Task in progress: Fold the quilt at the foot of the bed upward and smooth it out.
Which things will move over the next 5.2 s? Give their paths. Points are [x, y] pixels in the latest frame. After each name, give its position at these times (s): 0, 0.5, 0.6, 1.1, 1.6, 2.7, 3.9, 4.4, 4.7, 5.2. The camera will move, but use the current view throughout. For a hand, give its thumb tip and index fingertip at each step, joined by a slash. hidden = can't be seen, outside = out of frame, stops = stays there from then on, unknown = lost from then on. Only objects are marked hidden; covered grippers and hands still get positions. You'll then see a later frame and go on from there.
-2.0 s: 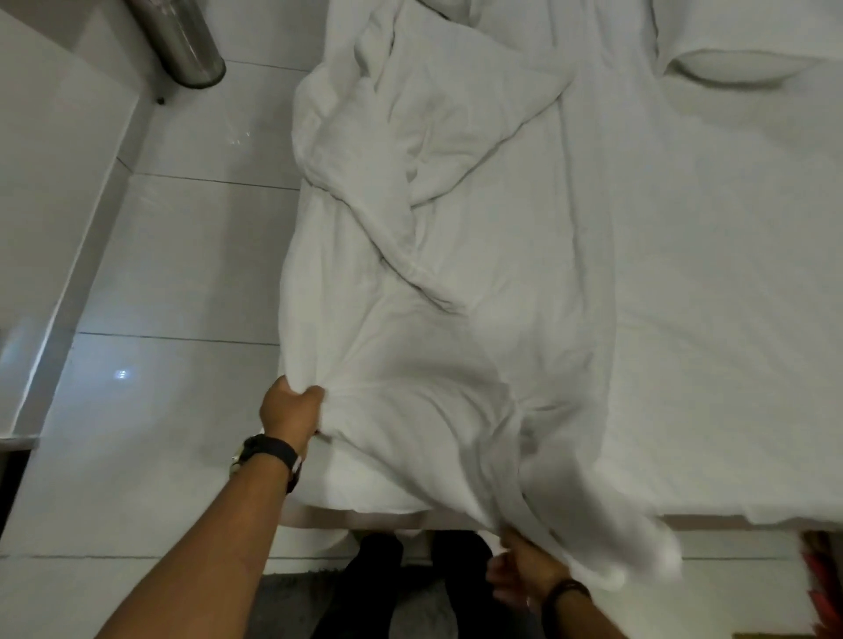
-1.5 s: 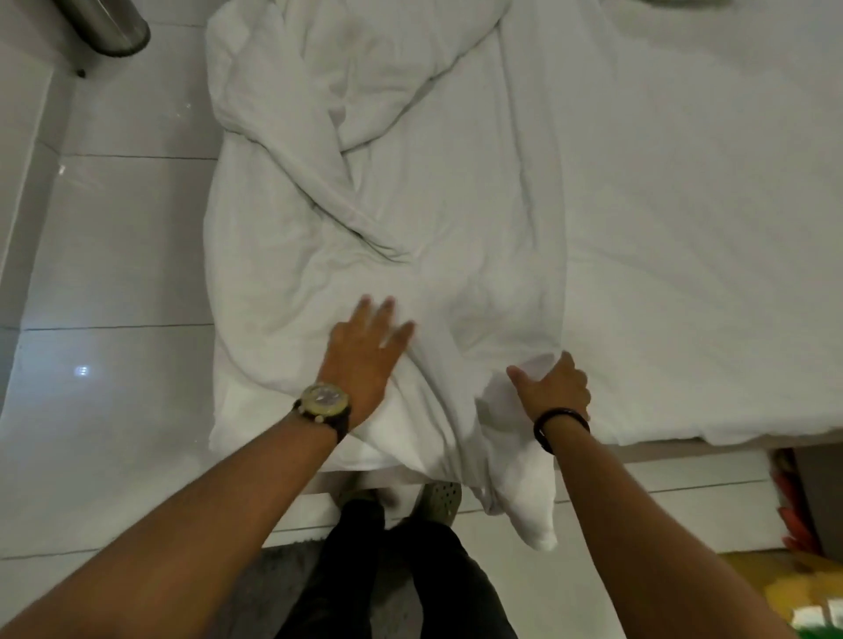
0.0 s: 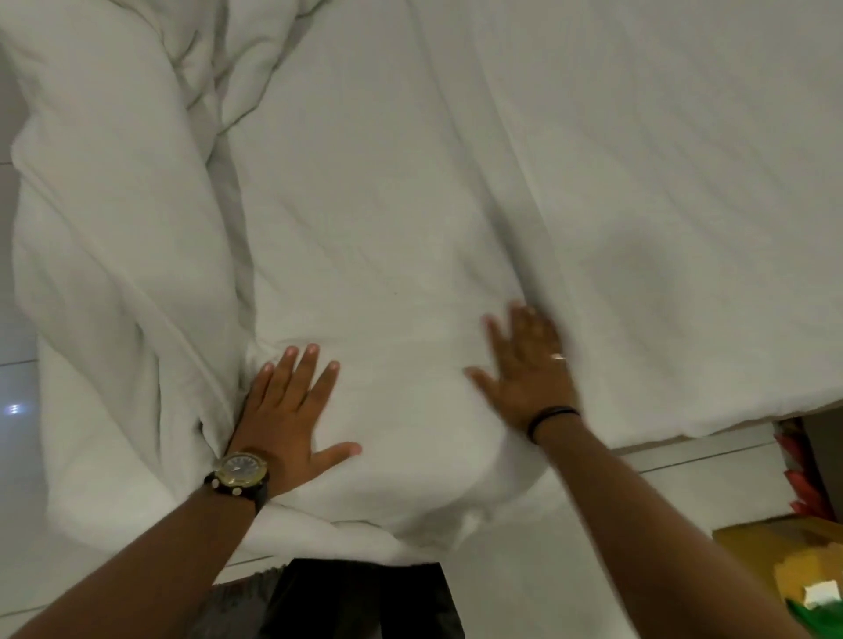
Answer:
white quilt: [310, 244] [306, 237] [308, 248] [303, 258] [306, 223] [145, 223] [270, 283] [281, 324] [278, 311] [292, 325]
left hand: [360, 441]/[333, 365] [361, 441]/[330, 362] [360, 442]/[331, 362] [363, 440]/[333, 358] [310, 413]/[311, 348] outside [195, 602]/[234, 550] outside outside/[185, 635] [308, 603]/[321, 579]
right hand: [478, 362]/[497, 317] [547, 210]/[560, 232] [566, 231]/[581, 235] [487, 314]/[529, 275] [412, 383]/[449, 353] [202, 466]/[264, 424] [516, 409]/[607, 457] [537, 518]/[569, 499] [583, 427]/[618, 455] [547, 458]/[576, 447]

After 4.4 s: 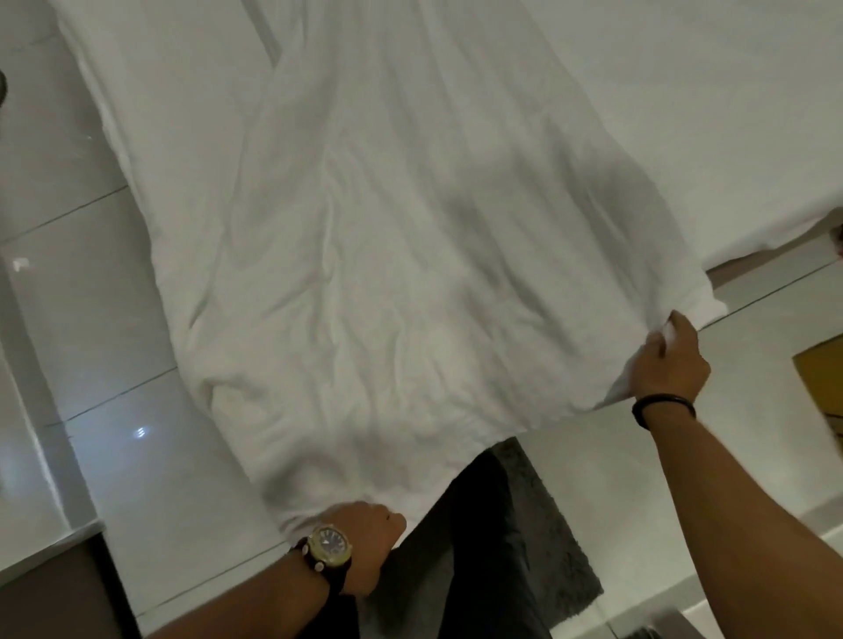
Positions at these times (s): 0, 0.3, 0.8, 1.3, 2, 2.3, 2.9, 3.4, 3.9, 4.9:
white quilt: [389, 244] [384, 232] [408, 232] [396, 203] [404, 196] [400, 191] [423, 196] [414, 195] [307, 129] [274, 128]
left hand: [365, 561]/[379, 538] [388, 522]/[396, 506] [491, 446]/[493, 431] [461, 360]/[449, 295] [470, 305]/[462, 236] [414, 290]/[413, 217] [413, 286]/[412, 218] [413, 292]/[416, 222] [244, 247]/[300, 188] [77, 151]/[121, 128]
right hand: [659, 335]/[683, 314] [682, 246]/[715, 268] [657, 282]/[678, 268] [611, 218]/[662, 187] [522, 219]/[542, 191] [568, 223]/[623, 205] [519, 248]/[569, 236] [523, 247]/[574, 232] [283, 317]/[346, 334] [193, 407]/[241, 371]

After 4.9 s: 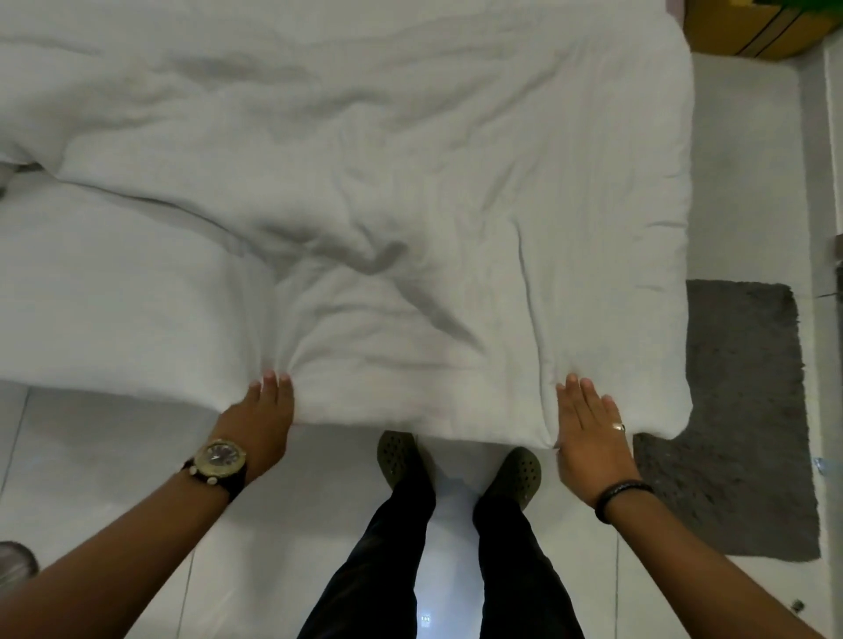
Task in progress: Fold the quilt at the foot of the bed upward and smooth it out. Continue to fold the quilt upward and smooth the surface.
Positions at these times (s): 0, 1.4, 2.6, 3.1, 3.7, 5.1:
white quilt: [382, 237] [389, 229] [441, 134] [442, 131] [466, 151] [359, 214]
left hand: [272, 425]/[273, 376] [396, 261]/[372, 204] [413, 9]/outside [462, 68]/outside [483, 196]/[453, 140] [329, 335]/[311, 319]
right hand: [565, 455]/[562, 391] [582, 236]/[597, 225] [582, 2]/[606, 1] [591, 44]/[629, 23] [606, 145]/[632, 137] [519, 298]/[558, 284]

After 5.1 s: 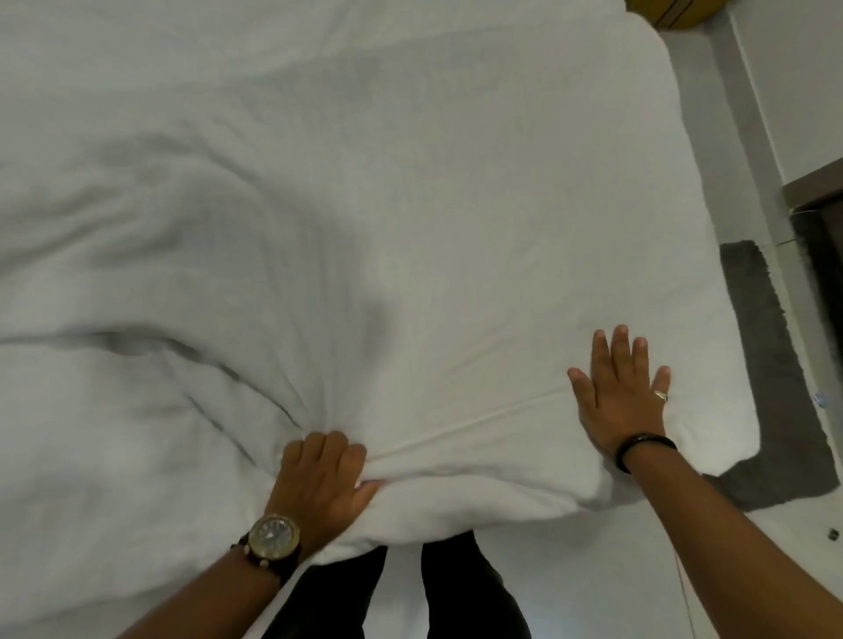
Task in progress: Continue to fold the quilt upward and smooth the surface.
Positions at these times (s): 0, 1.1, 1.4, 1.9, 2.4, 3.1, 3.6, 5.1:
white quilt: [375, 310] [328, 308] [310, 308] [179, 329] [85, 345] [25, 344] [25, 309] [127, 218]
left hand: [385, 469]/[354, 450] [299, 271]/[289, 263] [262, 408]/[229, 333] [153, 484]/[132, 406] [151, 481]/[129, 404] outside outside [65, 209]/[51, 126]
right hand: [582, 366]/[607, 333] [550, 307]/[563, 312] [347, 375]/[372, 330] [291, 423]/[330, 366] [293, 414]/[333, 352] [79, 405]/[130, 361] [81, 397]/[139, 355] outside

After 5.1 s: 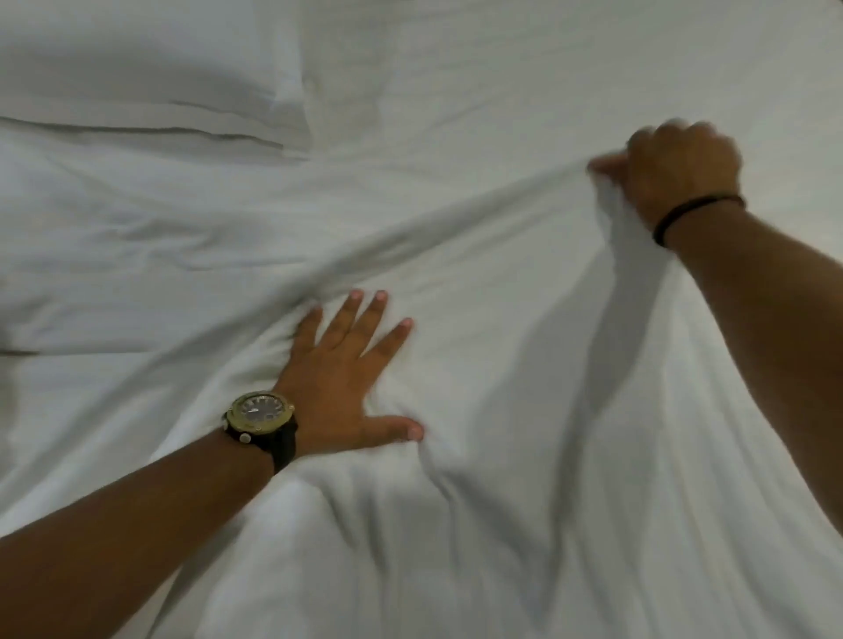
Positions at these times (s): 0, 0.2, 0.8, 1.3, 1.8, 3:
white quilt: [461, 415] [446, 417] [486, 401] [441, 419] [461, 487] [216, 601]
left hand: [418, 414]/[398, 306] [401, 382]/[374, 275] [403, 369]/[366, 281] [400, 375]/[371, 284] [370, 600]/[373, 471] outside
right hand: [601, 161]/[652, 154] [532, 214]/[572, 182] [623, 306]/[658, 265] [453, 428]/[492, 382] [574, 638]/[635, 598] outside

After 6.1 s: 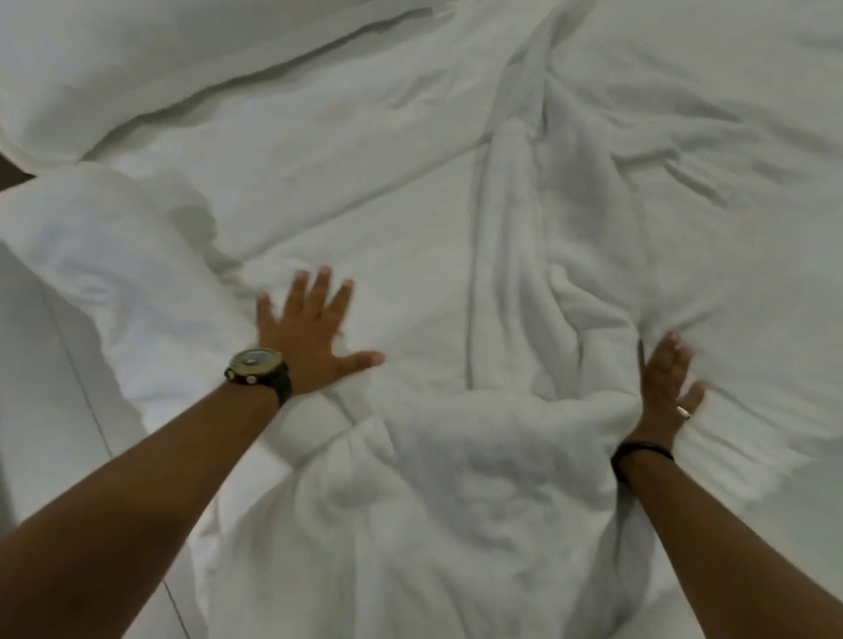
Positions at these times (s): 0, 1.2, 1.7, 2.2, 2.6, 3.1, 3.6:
white quilt: [501, 343] [492, 322] [512, 329] [462, 375] [467, 363] [424, 322] [441, 343]
left hand: [386, 351]/[348, 284] [481, 436]/[481, 350] [487, 425]/[487, 346] [482, 423]/[486, 343] [485, 429]/[488, 347] [317, 163]/[314, 178] [390, 214]/[386, 232]
right hand: [616, 376]/[637, 337] [584, 380]/[631, 350] [584, 373]/[636, 346] [501, 460]/[558, 447] [513, 457]/[568, 446] [460, 448]/[517, 471] [420, 441]/[477, 463]

